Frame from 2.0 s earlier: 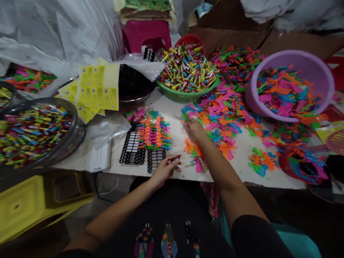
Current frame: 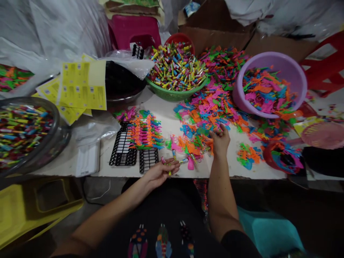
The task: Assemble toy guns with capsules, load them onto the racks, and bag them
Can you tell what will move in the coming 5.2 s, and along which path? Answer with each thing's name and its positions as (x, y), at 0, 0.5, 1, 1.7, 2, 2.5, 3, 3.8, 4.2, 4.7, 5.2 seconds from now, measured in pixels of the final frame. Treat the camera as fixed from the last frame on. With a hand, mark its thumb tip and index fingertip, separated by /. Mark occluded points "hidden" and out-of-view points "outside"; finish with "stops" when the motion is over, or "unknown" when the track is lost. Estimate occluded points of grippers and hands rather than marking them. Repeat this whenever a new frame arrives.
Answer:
green toy gun: (205, 133) (176, 154) (189, 151) (184, 152) (176, 141) (176, 141) (176, 141) (176, 141) (177, 139) (179, 153) (161, 152)
blue and orange toy gun: hidden hidden hidden hidden (188, 131) (198, 130) (181, 156) (176, 162) (134, 161) (153, 169) (153, 168)
few small capsules: (168, 166) (161, 155) (168, 157) (170, 165) hidden hidden hidden hidden hidden hidden hidden
left hand: (174, 168)/(175, 160) (175, 155)/(175, 148) (178, 162)/(174, 148) (179, 165)/(180, 158) unknown
right hand: (210, 131)/(217, 126) (186, 148)/(181, 143) (186, 149)/(182, 151) (180, 153)/(178, 160) (191, 131)/(195, 132) (198, 131)/(198, 130) (182, 154)/(182, 154) (180, 166)/(176, 167) (177, 145)/(181, 146) (171, 156)/(170, 154) (163, 155)/(162, 154)

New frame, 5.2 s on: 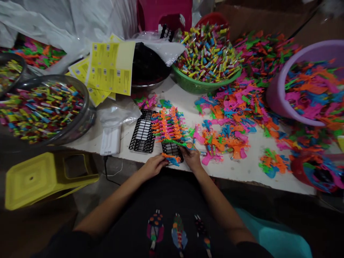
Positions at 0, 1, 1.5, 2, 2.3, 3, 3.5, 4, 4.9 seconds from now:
blue and orange toy gun: (171, 159) (169, 160) (169, 145) (170, 144) (171, 143) (172, 142) (172, 142) (172, 142) hidden
pink toy gun: (199, 135) (199, 135) (199, 135) (199, 135) (199, 135) (214, 155) (191, 149) (185, 149) (182, 143)
orange toy gun: hidden hidden hidden hidden hidden hidden hidden (210, 139) (181, 164)
left hand: (167, 163)/(170, 162) (163, 161)/(168, 158) (165, 149)/(165, 147) (166, 148)/(164, 148) (166, 145)/(164, 146) (170, 156)/(170, 151) (172, 154)/(172, 150) (172, 154)/(173, 150) (181, 167)/(182, 160)
right hand: (182, 148)/(179, 146) (179, 149)/(180, 150) (181, 149)/(181, 151) (179, 147)/(179, 150) (179, 148)/(179, 149) (203, 153)/(202, 149) (186, 150)/(185, 149) (184, 151)/(183, 150) (186, 165)/(184, 163)

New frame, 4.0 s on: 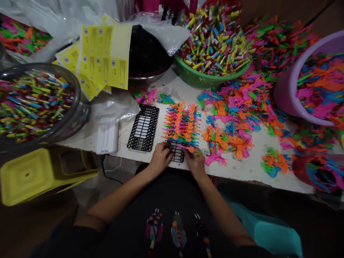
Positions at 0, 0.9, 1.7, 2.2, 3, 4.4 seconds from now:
orange toy gun: (213, 138) (182, 165) (174, 144) (172, 144) (173, 143) (182, 145)
orange toy gun: hidden (216, 141) (231, 163) (192, 152) (185, 150) (188, 148)
pink and orange toy gun: (216, 157) (216, 157) (216, 157) (216, 157) (216, 157) (204, 157)
left hand: (173, 153)/(173, 149) (182, 169)/(184, 161) (170, 147)/(169, 145) (170, 147)/(168, 146) (171, 146)/(168, 145) (194, 175)/(198, 170)
right hand: (185, 150)/(184, 149) (188, 167)/(185, 164) (208, 155)/(208, 153) (186, 152)/(186, 152) (184, 152)/(184, 153) (202, 181)/(192, 177)

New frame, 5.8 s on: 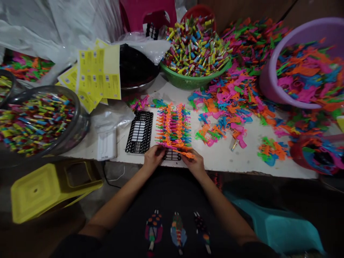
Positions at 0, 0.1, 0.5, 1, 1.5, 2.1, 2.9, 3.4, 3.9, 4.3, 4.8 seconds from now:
pink and orange toy gun: (177, 150) (177, 149) (176, 146) (174, 143) (175, 144) (175, 144) hidden hidden hidden hidden hidden
pink toy gun with orange trim: (239, 138) (239, 138) (239, 138) (239, 138) (269, 133) (161, 154) (168, 149) (168, 147) (173, 147) stops
left hand: (165, 150)/(163, 148) (165, 150)/(163, 148) (166, 149)/(164, 148) (166, 148)/(164, 146) (174, 161)/(176, 158) (159, 156)/(160, 152) (165, 151)/(163, 149) (167, 150)/(165, 150) (164, 152)/(164, 150) (149, 105)/(152, 106) (154, 105)/(150, 104)
right hand: (183, 155)/(182, 152) (183, 155)/(182, 153) (181, 154)/(180, 153) (181, 149)/(179, 147) (249, 141)/(247, 144) (176, 157)/(173, 155) (176, 158)/(173, 157) (176, 158)/(173, 157) (177, 162)/(173, 161) (180, 160)/(177, 157) (223, 123)/(222, 120)

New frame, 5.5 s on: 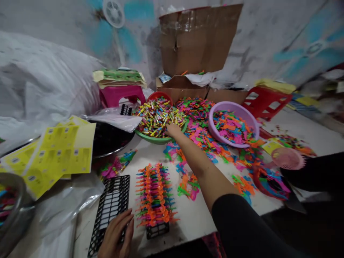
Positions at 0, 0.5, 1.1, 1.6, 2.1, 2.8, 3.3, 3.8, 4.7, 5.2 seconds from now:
handful of colorful capsules: hidden (181, 143) (212, 241) (198, 236) (189, 235) (186, 231) (184, 235) (189, 224) (189, 243) (185, 227)
green and orange toy gun: hidden hidden hidden hidden hidden hidden (196, 189) (193, 182) (208, 235) (205, 208)
left hand: (130, 227)/(134, 217) (138, 211)/(143, 201) (198, 233)/(196, 225) (193, 220)/(196, 219) (193, 221)/(190, 214) (190, 215)/(188, 216) (187, 218)/(187, 219) (196, 227)/(194, 216) (203, 236)/(197, 230) (199, 231)/(192, 220)
right hand: (165, 132)/(166, 125) (180, 136)/(174, 138) (211, 231)/(197, 225) (196, 230)/(190, 214) (192, 210)/(189, 199) (196, 218)/(193, 210) (196, 198)/(192, 195) (195, 184)/(194, 181) (218, 229)/(203, 210) (203, 210)/(204, 214)

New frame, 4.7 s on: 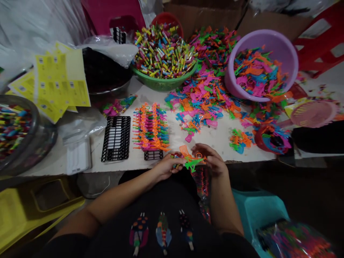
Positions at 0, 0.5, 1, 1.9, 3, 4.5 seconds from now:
handful of colorful capsules: (175, 164) (174, 156) (174, 158) (175, 156) (175, 167) (170, 161)
green and orange toy gun: (191, 161) (195, 145) (188, 149) (183, 142) stops
green toy gun with orange tip: hidden hidden hidden (191, 129) (188, 169) (186, 160)
left hand: (187, 161)/(184, 159) (185, 159)/(181, 153) (184, 160)/(182, 157) (181, 157)/(181, 151) (186, 166)/(191, 158) (184, 165)/(183, 158)
right hand: (202, 157)/(193, 146) (193, 147)/(193, 151) (185, 150)/(186, 154) (187, 132)/(191, 132) (191, 165)/(191, 162) (192, 164)/(192, 158)

